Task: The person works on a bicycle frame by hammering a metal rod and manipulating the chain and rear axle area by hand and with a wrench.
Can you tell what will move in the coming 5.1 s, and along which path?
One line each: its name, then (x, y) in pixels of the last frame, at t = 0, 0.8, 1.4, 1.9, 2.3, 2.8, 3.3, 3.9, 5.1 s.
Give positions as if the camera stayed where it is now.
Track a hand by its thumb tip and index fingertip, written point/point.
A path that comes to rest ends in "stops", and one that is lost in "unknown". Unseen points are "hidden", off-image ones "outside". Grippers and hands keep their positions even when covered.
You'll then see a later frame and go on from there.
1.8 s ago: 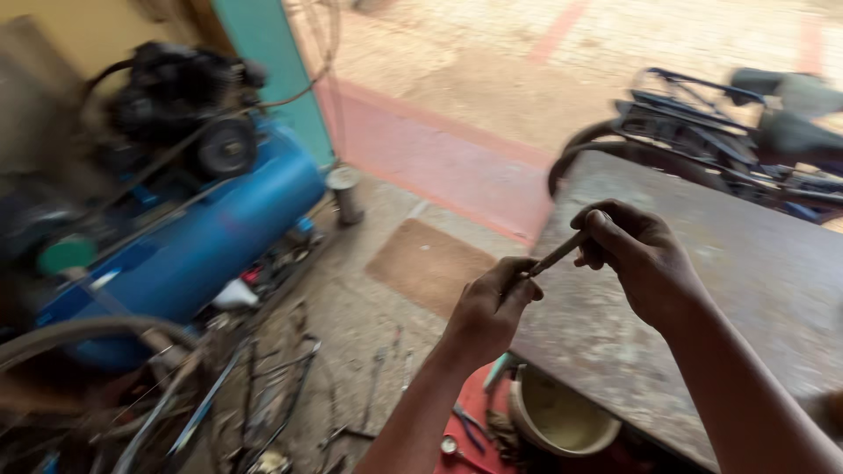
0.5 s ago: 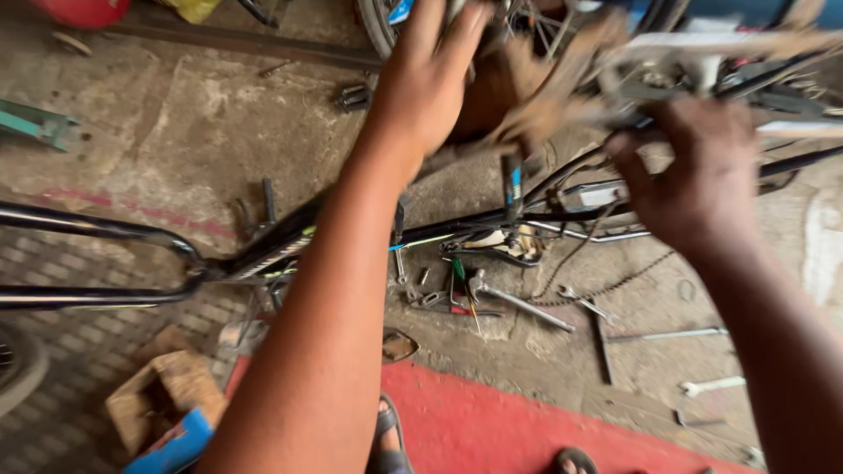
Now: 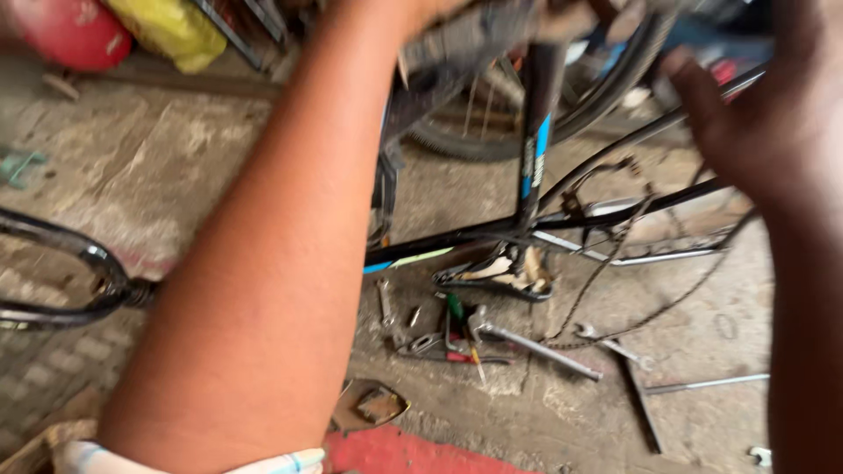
metal claw hammer: (522, 341) (549, 356) (499, 339) (769, 305) outside hidden hidden hidden hidden
black bicycle frame with blue and green decals: (457, 197) (460, 203) (419, 202) (560, 178) stops
right hand: (692, 81)/(739, 19) (550, 359)/(557, 330) (517, 358)/(517, 336) (713, 289)/(717, 266) outside outside unknown

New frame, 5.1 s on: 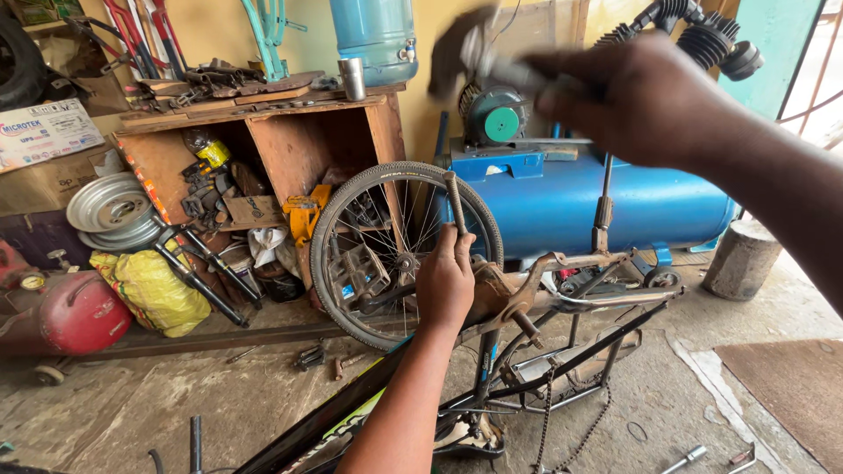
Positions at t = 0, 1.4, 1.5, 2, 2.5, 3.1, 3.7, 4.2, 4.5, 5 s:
metal claw hammer: (516, 74) (538, 37) (536, 52) (532, 122) (545, 98) (674, 34) (523, 147) (519, 161) (520, 112) (504, 115)
right hand: (550, 110)/(539, 71) (573, 67)/(559, 25) (570, 84)/(555, 44) (551, 140)/(539, 104) (571, 108)/(563, 81) (621, 5)/(617, 17) (569, 154)/(558, 132) (547, 179)/(528, 147) (544, 118)/(526, 82) (531, 147)/(514, 114)

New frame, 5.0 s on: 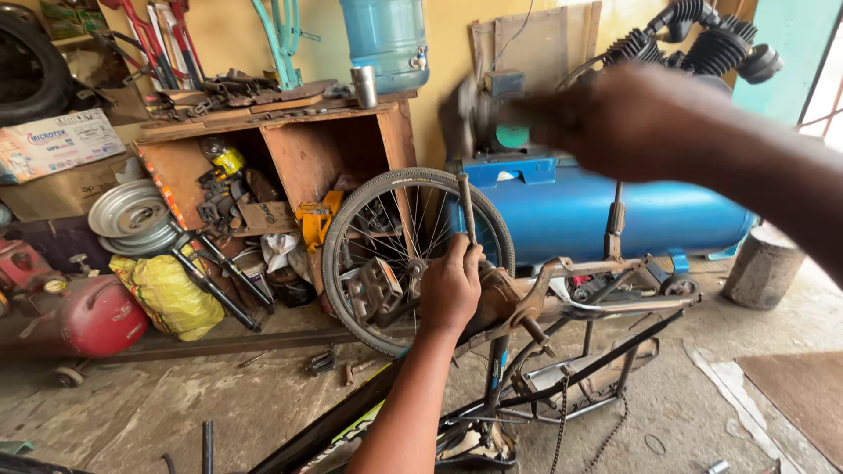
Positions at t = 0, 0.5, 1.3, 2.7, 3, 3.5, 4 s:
metal rod: (466, 211) (466, 215) (472, 220) (446, 209) (444, 208) (434, 262) (367, 245)
metal claw hammer: (507, 115) (519, 49) (514, 141) (623, 247) (593, 284) (596, 284) (601, 282)
pedal with crank arm: (374, 291) (374, 291) (374, 291) (374, 291) (382, 271) (390, 249) (396, 234)
left hand: (478, 245)/(474, 248) (476, 246)/(471, 245) (475, 252)/(468, 250) (469, 250)/(458, 246) (457, 243)/(454, 239) (469, 266)/(480, 268) (392, 243)/(406, 250)
right hand: (535, 147)/(518, 114) (535, 82)/(546, 84) (553, 149)/(531, 118) (596, 226)/(596, 238) (566, 274)/(562, 285) (572, 278)/(568, 291) (573, 282)/(571, 288)

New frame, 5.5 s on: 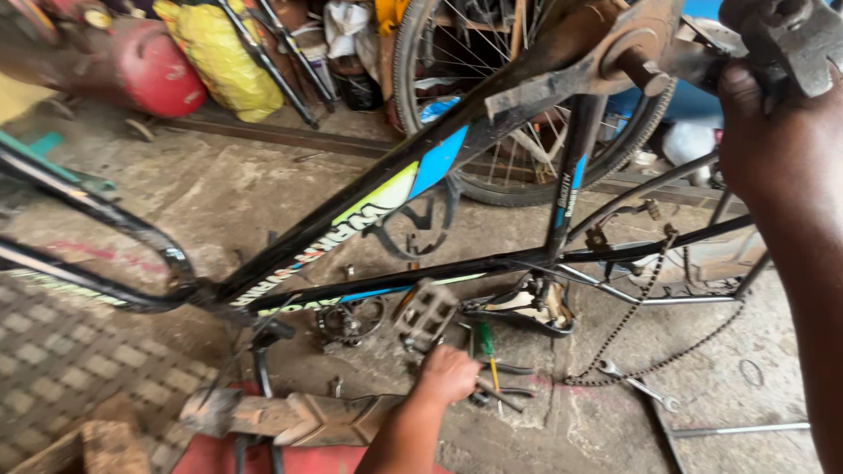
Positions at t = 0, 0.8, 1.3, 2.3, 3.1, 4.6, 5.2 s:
metal claw hammer: (780, 53) (796, 45) (695, 294) hidden (674, 420) stops
black bicycle frame with blue and green decals: (487, 151) (515, 136) (488, 141) (519, 134) (622, 168) (466, 218) (458, 194)
pedal with crank arm: (424, 316) (424, 226) stops
left hand: (477, 378)/(472, 375) (554, 293)/(545, 258) (508, 118)/(443, 62) (532, 55)/(496, 75) (577, 163)/(515, 143) outside outside
right hand: (737, 76)/(738, 31) (731, 72)/(748, 32) (656, 266)/(649, 233) (644, 201)/(649, 213) outside (605, 174)/(610, 178) (574, 150)/(583, 153)

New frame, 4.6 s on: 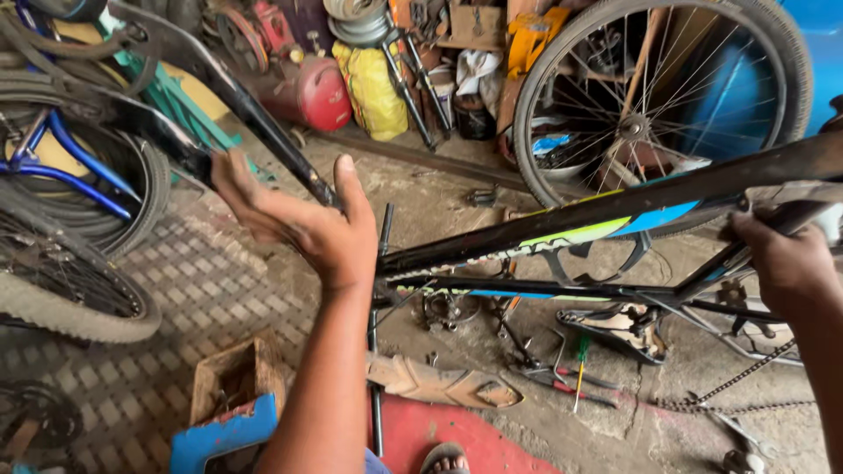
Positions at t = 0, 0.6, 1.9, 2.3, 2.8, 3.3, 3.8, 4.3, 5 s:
black bicycle frame with blue and green decals: (619, 230) (600, 218) (552, 187) (555, 193) (652, 211) (633, 213) (531, 185) (544, 178) (551, 180)
small steel wrench: hidden hidden hidden hidden hidden hidden (583, 270) (626, 253) (616, 258)
left hand: (333, 158)/(231, 157) (255, 158)/(235, 171) (577, 317)/(569, 310) (533, 343)/(524, 339) unknown
right hand: (733, 218)/(738, 223) (707, 196)/(715, 200) (733, 209)/(757, 188) (720, 260)/(731, 225) (722, 275)/(727, 246) (701, 287)/(705, 251) (666, 263)/(669, 237) (635, 275)/(631, 264) (611, 272)/(610, 284)

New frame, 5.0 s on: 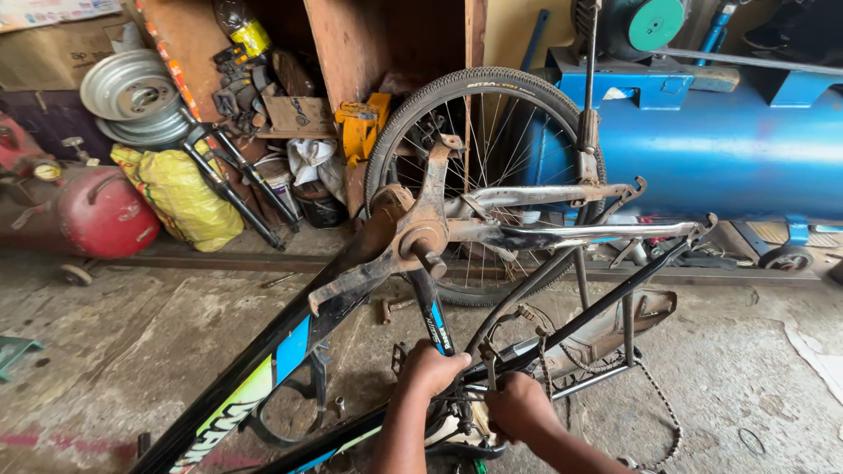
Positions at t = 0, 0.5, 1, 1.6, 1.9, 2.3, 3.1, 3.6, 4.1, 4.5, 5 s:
black bicycle frame with blue and green decals: (395, 300) (402, 301) (400, 308) (400, 298) (400, 299) (405, 310) (403, 308) (407, 302) (406, 302) (404, 305) (405, 314)
small steel wrench: (490, 373) (484, 371) (488, 374) (509, 374) (497, 373) (496, 372) (499, 366) (512, 372) (492, 361) (492, 361) (498, 369)
left hand: (467, 358)/(450, 364) (470, 364)/(453, 370) (469, 365)/(454, 371) (471, 373)/(451, 371) (474, 398)/(447, 368) (479, 405)/(446, 365) (482, 388)/(448, 369) (490, 395)/(461, 375) (477, 394)/(453, 366) (473, 394)/(444, 374) (479, 398)/(445, 370)
right hand: (491, 393)/(494, 409) (469, 390)/(465, 404) (471, 393)/(471, 410) (511, 365)/(516, 386) (497, 388)/(502, 401) (485, 404)/(491, 420) (502, 392)/(507, 401) (519, 383)/(516, 396) (483, 375)/(479, 394) (486, 374)/(486, 391) (501, 396)/(505, 406)

